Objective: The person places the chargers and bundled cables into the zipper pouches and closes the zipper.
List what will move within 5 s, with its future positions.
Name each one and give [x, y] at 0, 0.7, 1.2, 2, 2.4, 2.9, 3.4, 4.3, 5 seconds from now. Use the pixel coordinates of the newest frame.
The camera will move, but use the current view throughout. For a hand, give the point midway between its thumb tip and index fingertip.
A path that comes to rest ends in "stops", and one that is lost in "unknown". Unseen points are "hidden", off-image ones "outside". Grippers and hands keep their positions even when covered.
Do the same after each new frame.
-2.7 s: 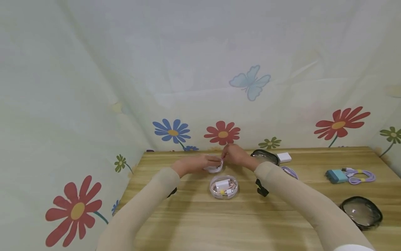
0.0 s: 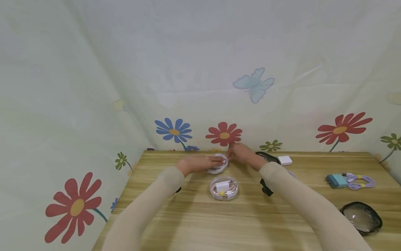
left hand: [212, 164] [210, 162] [215, 163] [216, 166] [218, 164] [217, 163] [219, 165] stops
right hand: [224, 158] [225, 162] [227, 160] [226, 156] [228, 161] [228, 157] [229, 157] [231, 165] [231, 161]

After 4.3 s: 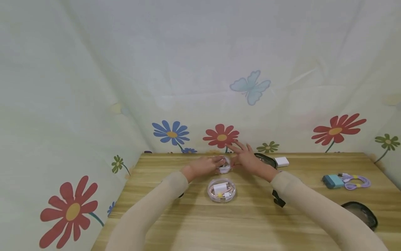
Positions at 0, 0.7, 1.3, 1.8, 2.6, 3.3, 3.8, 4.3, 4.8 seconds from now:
clear zipper pouch with white charger and cable: [222, 165] [223, 163] [225, 165] [223, 168] [199, 166] [185, 164] [192, 164] [188, 163] [188, 163]
clear zipper pouch with white charger and yellow-tied cable: [221, 190] [221, 190] [221, 190] [221, 190] [195, 185] [171, 180] stops
left hand: [219, 167] [219, 165] [224, 168] [224, 177] [198, 173] [186, 168] [197, 163] [229, 165] [254, 164]
right hand: [228, 167] [229, 163] [228, 169] [236, 166] [236, 167] [237, 168] [252, 160] [271, 162] [282, 163]

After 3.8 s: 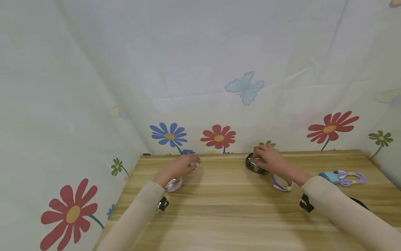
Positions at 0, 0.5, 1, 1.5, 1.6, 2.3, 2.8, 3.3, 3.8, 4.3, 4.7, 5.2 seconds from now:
left hand: [195, 163] [227, 165] [251, 164] [262, 168] [262, 170] [258, 170] [256, 169] [253, 170] [252, 169] [252, 170] [253, 167] [251, 163]
right hand: [249, 160] [267, 161] [279, 162] [276, 165] [276, 165] [274, 169] [274, 169] [273, 172] [271, 179] stops

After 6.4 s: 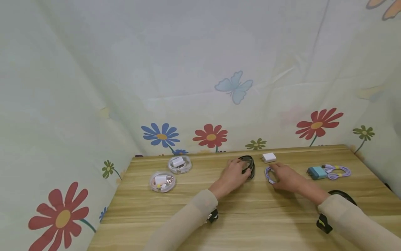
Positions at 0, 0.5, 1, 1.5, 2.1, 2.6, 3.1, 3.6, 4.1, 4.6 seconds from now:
coiled purple cable with yellow tie: [271, 175] [270, 173] [270, 169] [267, 168] [262, 166] [258, 169] [257, 168] [254, 162] [251, 161] [248, 165]
left hand: [244, 166] [243, 166] [243, 165] [243, 164] [242, 165] [240, 166] [241, 162] [240, 163] [239, 161] [235, 166]
right hand: [266, 174] [264, 172] [263, 170] [261, 167] [255, 166] [253, 168] [252, 167] [248, 161] [243, 165] [244, 169]

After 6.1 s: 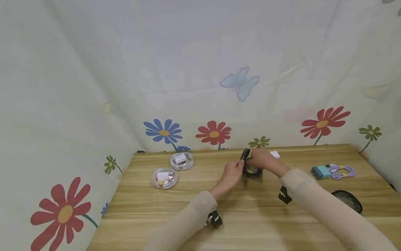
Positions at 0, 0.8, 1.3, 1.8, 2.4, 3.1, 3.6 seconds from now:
right hand: [245, 163] [247, 167] [250, 171] [251, 172] [246, 169] [261, 153] [264, 155]

